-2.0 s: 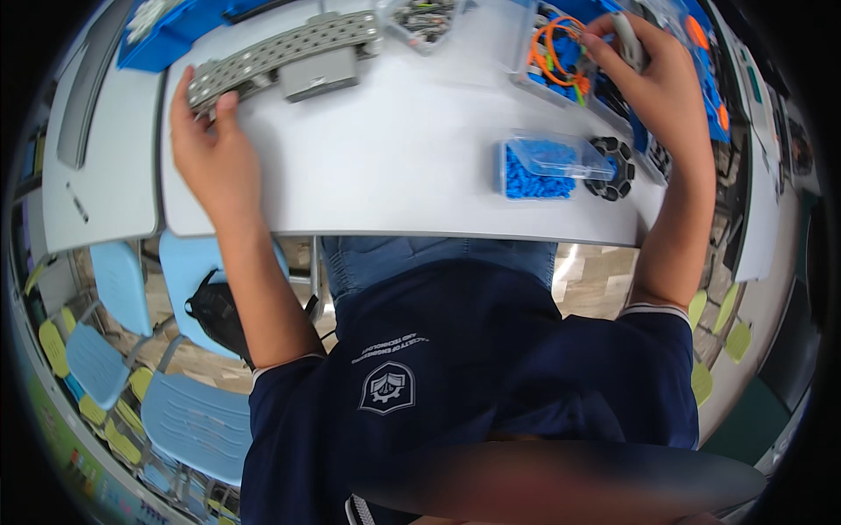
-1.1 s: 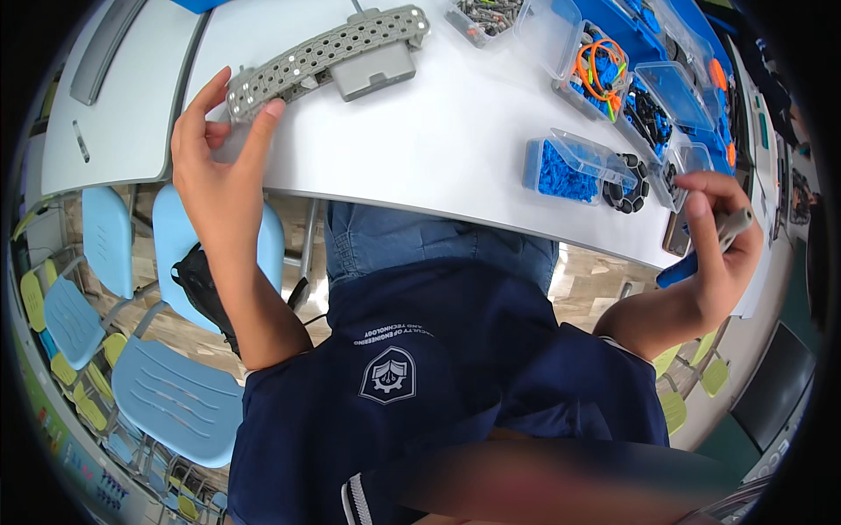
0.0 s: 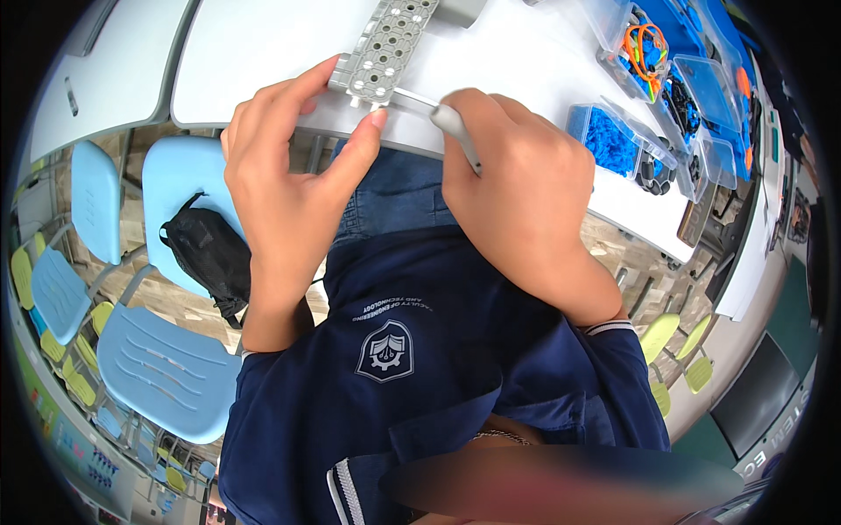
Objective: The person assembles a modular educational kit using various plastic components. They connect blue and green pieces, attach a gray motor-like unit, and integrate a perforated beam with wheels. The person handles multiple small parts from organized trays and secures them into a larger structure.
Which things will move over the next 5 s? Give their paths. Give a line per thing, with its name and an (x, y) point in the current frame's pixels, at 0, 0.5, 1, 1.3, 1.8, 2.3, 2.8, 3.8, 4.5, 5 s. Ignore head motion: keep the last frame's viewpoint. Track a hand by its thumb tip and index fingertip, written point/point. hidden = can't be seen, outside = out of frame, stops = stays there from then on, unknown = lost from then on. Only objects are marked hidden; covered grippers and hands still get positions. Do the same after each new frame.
gray perforated beam assembly: (392, 37) (440, 22) (338, 5) (339, 2) (345, 4) (352, 5) (381, 16) (385, 42) (380, 28) (338, 67)
gray motor unit: (460, 9) (501, 17) outside outside outside outside outside outside outside (391, 17)
gray pin puller with blue handles: (456, 131) (496, 187) (726, 210) (714, 172) (686, 98) (681, 85) (744, 182) (526, 104) (435, 107) (444, 211)
long metal shaft: (414, 98) (446, 134) (705, 127) (691, 115) (661, 52) (650, 49) hidden hidden hidden hidden
metal motor shaft: hidden outside outside outside outside outside outside (314, 15) (318, 34) (358, 20)
left hand: (368, 121)/(335, 67) (370, 133)/(348, 77) (303, 117)/(267, 75) (301, 112)/(266, 71) (313, 114)/(275, 74) (325, 116)/(283, 76) (365, 134)/(324, 64) (302, 28)/(294, 13) (302, 46)/(262, 26) (213, 37)/outside
right hand: (457, 136)/(455, 110) (506, 186)/(500, 165) (703, 171)/(707, 168) (695, 143)/(699, 140) (670, 83)/(675, 95) (659, 75)/(666, 86) (762, 126)/(754, 96) (464, 99)/(483, 63) (419, 133)/(466, 101) (421, 185)/(461, 139)

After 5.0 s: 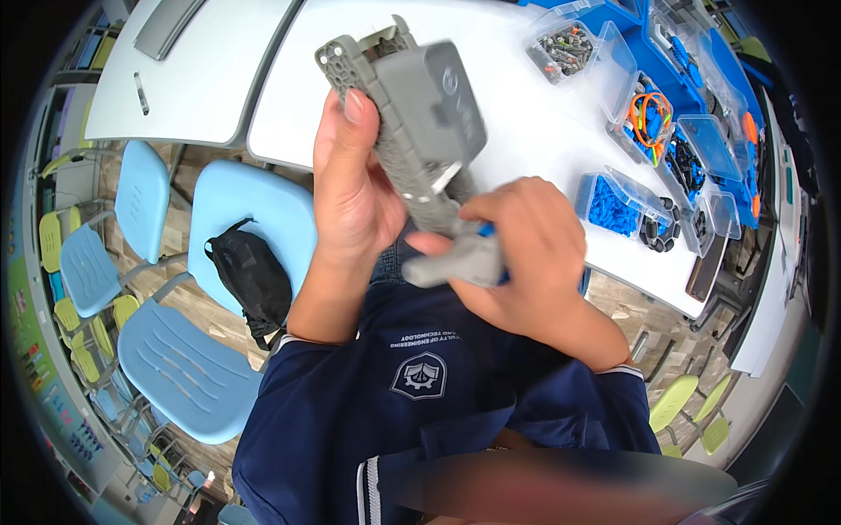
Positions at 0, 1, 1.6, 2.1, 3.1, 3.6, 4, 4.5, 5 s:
gray perforated beam assembly: (394, 138) (590, 197) outside (485, 34) (325, 26) (417, 59) (503, 41) stops
gray motor unit: (436, 102) (644, 231) (753, 230) (691, 156) (691, 199) (701, 214) (721, 239) (733, 255) (705, 236)
gray pin puller with blue handles: (467, 260) (698, 264) (781, 277) (739, 197) (733, 236) (740, 246) (757, 271) (757, 288) (734, 272)
metal motor shaft: (411, 100) (543, 104) hidden hidden hidden hidden hidden outside hidden
left hand: (303, 98)/(390, 54) (606, 212)/(650, 94) unknown
right hand: (451, 238)/(482, 205) (609, 262)/(645, 194) (778, 212)/(765, 193) (714, 164)/(705, 164) (716, 205)/(705, 195) (728, 227)/(717, 204) (741, 254)/(731, 233) (750, 264)/(737, 251) (724, 254)/(706, 238)

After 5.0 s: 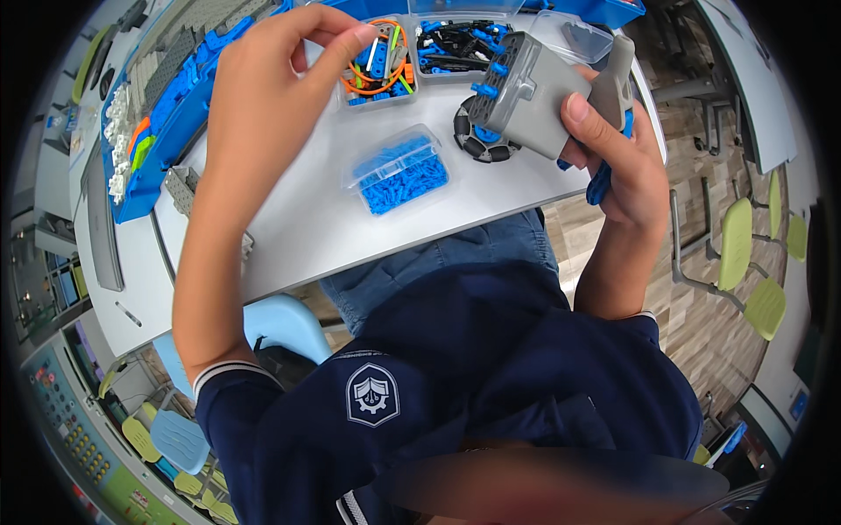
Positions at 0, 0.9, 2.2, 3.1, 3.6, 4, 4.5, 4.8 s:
gray motor unit: (535, 96) (312, 239) (344, 257) (345, 260) (352, 258) (356, 292) (343, 288) (411, 275)
gray pin puller with blue handles: (611, 98) (416, 154) (430, 175) (448, 185) (428, 180) (448, 198) (517, 147) (495, 161)
blue connector pin: (498, 68) (307, 205) hidden (354, 218) (358, 215) (383, 239) (455, 158) (433, 179)
blue connector pin: hidden (337, 207) hidden (363, 222) (370, 223) (382, 259) (368, 262) (378, 254)
left hand: (376, 54)/(355, 34) (342, 270)/(268, 197) (365, 259)/(336, 186) (376, 263)/(330, 186) (385, 265)/(335, 189) (375, 319)/(335, 231) (380, 302)/(349, 223) (406, 294)/(422, 219)
right hand: (560, 97)/(542, 94) (425, 127)/(422, 75) (446, 151)/(440, 142) (467, 156)/(430, 119) (431, 156)/(411, 126) (470, 162)/(457, 134) (544, 147)/(526, 115) (513, 168)/(511, 142)

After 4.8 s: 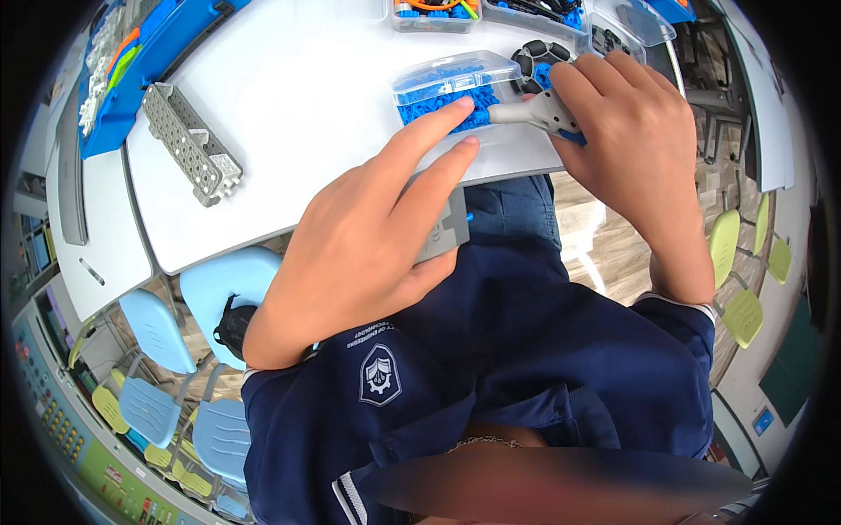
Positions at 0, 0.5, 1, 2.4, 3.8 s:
gray motor unit: (443, 223) (441, 199) (431, 205) (446, 194) (383, 211)
gray pin puller with blue handles: (545, 113) (543, 107) (526, 147) (541, 97) (565, 97)
blue connector pin: (480, 117) (461, 112) hidden hidden hidden
blue connector pin: (419, 190) (435, 178) (450, 167) (475, 105) hidden
left hand: (428, 247)/(469, 158) (439, 215)/(466, 126) (437, 221)/(453, 125) (444, 213)/(473, 127) (409, 230)/(402, 131)
right hand: (559, 125)/(571, 95) (558, 118)/(566, 89) (571, 153)/(546, 104) (560, 106)/(576, 91) (574, 100)/(592, 86)

